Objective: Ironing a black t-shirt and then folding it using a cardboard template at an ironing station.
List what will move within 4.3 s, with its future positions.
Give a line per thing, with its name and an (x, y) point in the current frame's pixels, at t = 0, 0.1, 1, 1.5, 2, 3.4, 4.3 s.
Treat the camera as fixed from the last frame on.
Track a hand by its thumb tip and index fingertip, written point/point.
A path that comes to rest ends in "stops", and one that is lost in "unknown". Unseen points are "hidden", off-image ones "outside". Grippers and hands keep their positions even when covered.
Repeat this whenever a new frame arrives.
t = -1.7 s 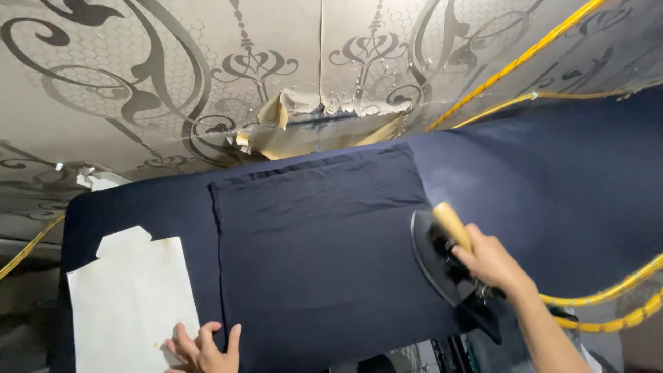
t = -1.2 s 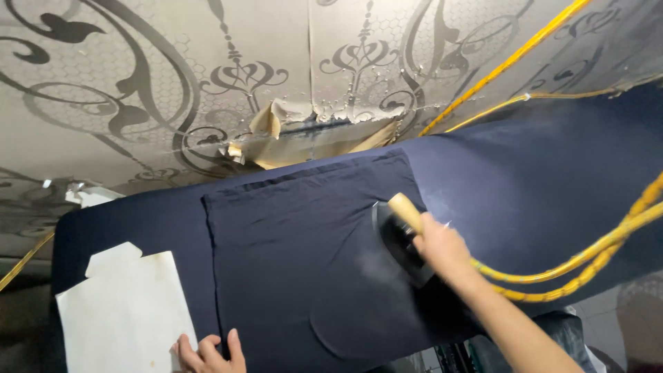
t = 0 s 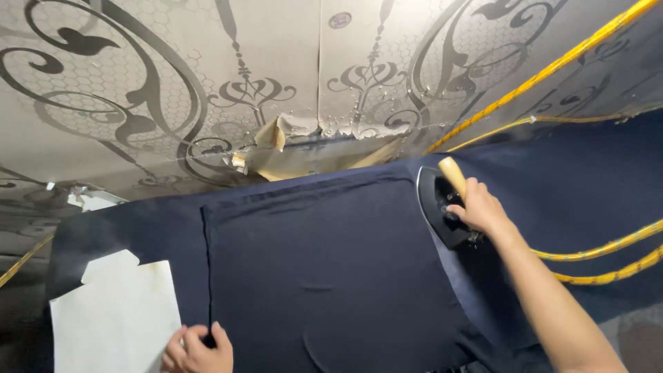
steam iron with wooden handle: (448, 205) (451, 203) (254, 214) (332, 195) (328, 232) (519, 204) (519, 204)
left hand: (215, 321)/(206, 328) (215, 281)/(204, 282) (214, 265)/(205, 267) (225, 295)/(214, 302) (216, 285)/(207, 293) (218, 232)/(219, 245) (250, 337)/(226, 336)
right hand: (447, 211)/(466, 191) (451, 202)/(476, 189) (239, 220)/(250, 202) (328, 165)/(337, 164) (326, 224)/(334, 214) (400, 215)/(411, 210) (438, 262)/(453, 254)

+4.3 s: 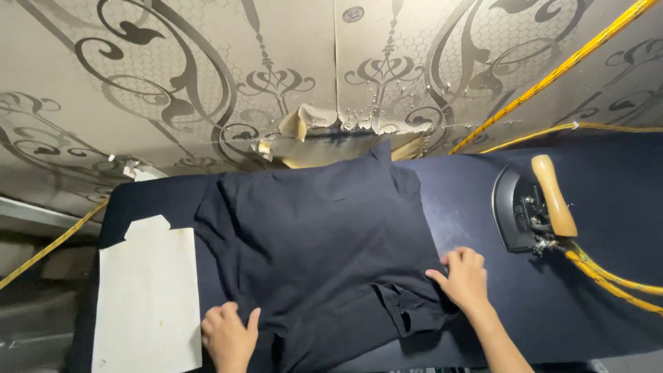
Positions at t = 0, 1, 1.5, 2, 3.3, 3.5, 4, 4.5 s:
steam iron with wooden handle: (526, 209) (526, 209) (526, 209) (526, 209) (415, 314) (401, 262) (357, 243) (292, 231)
black t-shirt: (326, 259) (330, 296) (345, 265) (346, 287) (349, 259) (341, 264) (341, 264) (331, 277)
left hand: (247, 314)/(226, 310) (198, 234)/(189, 214) (240, 303)/(217, 305) unknown
right hand: (440, 267)/(456, 259) (470, 210)/(476, 199) (454, 282)/(474, 278) (464, 323)/(487, 313) (432, 321)/(431, 310) (401, 267)/(410, 256) (361, 243)/(367, 233) (298, 237)/(300, 223)

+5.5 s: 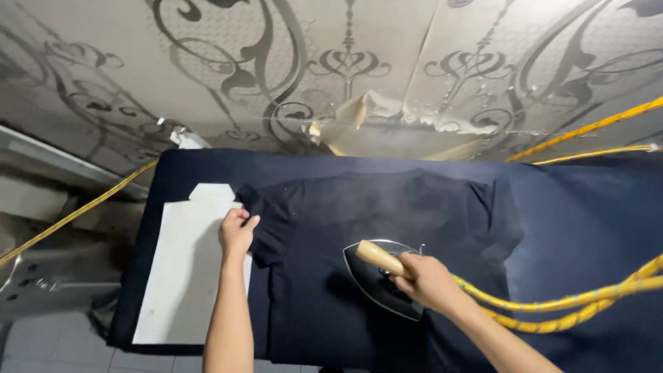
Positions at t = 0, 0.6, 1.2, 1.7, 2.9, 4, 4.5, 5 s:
steam iron with wooden handle: (387, 278) (333, 282) (490, 305) (619, 305) outside (464, 195) (464, 219) (552, 255)
black t-shirt: (385, 271) (377, 264) (377, 264) (384, 266) (398, 264) stops
left hand: (258, 220)/(248, 218) (267, 305)/(261, 312) (319, 241)/(314, 237) (303, 182)/(295, 173) (465, 210)/(455, 183) (422, 225)/(426, 212) (449, 338)/(461, 330) unknown
right hand: (395, 274)/(407, 267) (331, 273)/(348, 267) (490, 307)/(505, 298) (621, 295)/(653, 318) (592, 252)/(611, 252) (452, 196)/(464, 186) (464, 215)/(469, 202) (566, 250)/(591, 242)

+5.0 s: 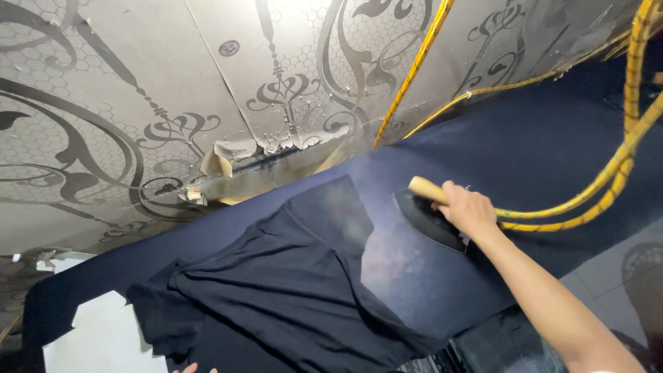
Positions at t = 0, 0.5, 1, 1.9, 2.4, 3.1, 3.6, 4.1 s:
steam iron with wooden handle: (435, 216) (450, 202) (450, 202) (447, 203) (273, 265) (352, 199) (456, 174) (456, 174)
black t-shirt: (280, 300) (281, 297) (341, 304) (371, 305) (371, 305) (371, 305) (377, 299) (347, 307)
right hand: (435, 208)/(449, 193) (374, 218)/(385, 218) (429, 273)/(443, 259) (440, 189)/(454, 177) (259, 264)/(267, 254) (347, 202)/(345, 174) (437, 220)/(448, 192) (427, 295)/(402, 282)

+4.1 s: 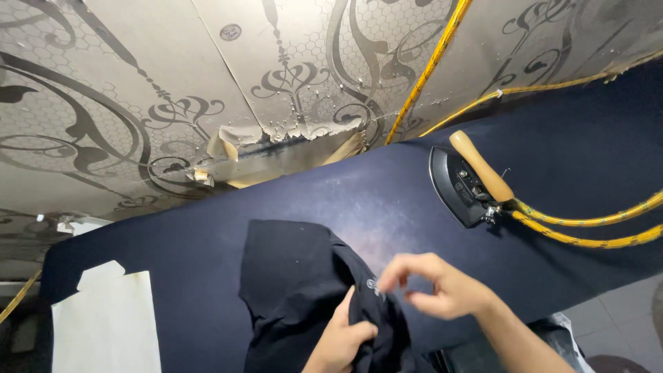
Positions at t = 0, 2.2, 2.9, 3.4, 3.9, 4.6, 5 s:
steam iron with wooden handle: (466, 183) (466, 183) (466, 183) (466, 183) (454, 190) (239, 349) (252, 327)
black t-shirt: (326, 306) (295, 269) (277, 271) (272, 288) stops
white cardboard folding template: (106, 326) (106, 326) (106, 326) (106, 326) (63, 341) (57, 353) (60, 337)
left hand: (374, 328)/(382, 290) (172, 258)/(161, 259) (168, 229)/(145, 228) (192, 349)/(168, 338) (188, 330)/(172, 323) (158, 347)/(122, 324) (152, 278)/(131, 274)
right hand: (405, 311)/(381, 294) (411, 210)/(410, 207) (350, 182)/(366, 170) (453, 220)/(472, 205) (464, 199)/(470, 186) (238, 355)/(227, 332) (256, 328)/(252, 314)

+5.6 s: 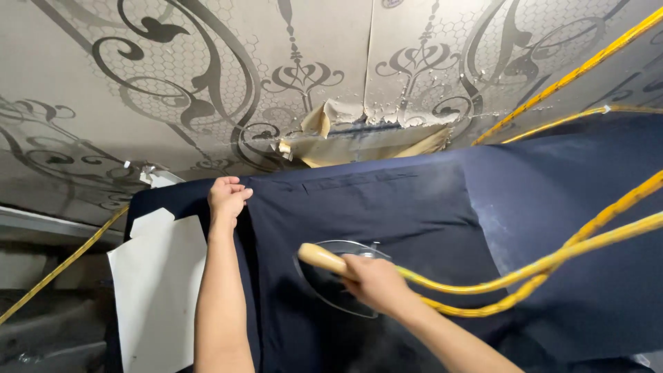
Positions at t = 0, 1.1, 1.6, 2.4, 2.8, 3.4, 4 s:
steam iron with wooden handle: (342, 276) (423, 258) (435, 213) (285, 205) (288, 216) (427, 255) (570, 195)
black t-shirt: (373, 275) (358, 223) (375, 231) (373, 256) (373, 256) (364, 272) (378, 271)
left hand: (251, 193)/(238, 183) (447, 162)/(457, 155) (273, 194)/(250, 189) (256, 240)/(245, 243) (267, 311)/(259, 316) (256, 311)/(248, 315) (236, 311)/(206, 317)
right hand: (345, 283)/(345, 267) (428, 263)/(432, 246) (450, 209)/(439, 191) (285, 201)/(280, 187) (290, 206)/(287, 196) (442, 257)/(443, 239) (576, 184)/(612, 177)

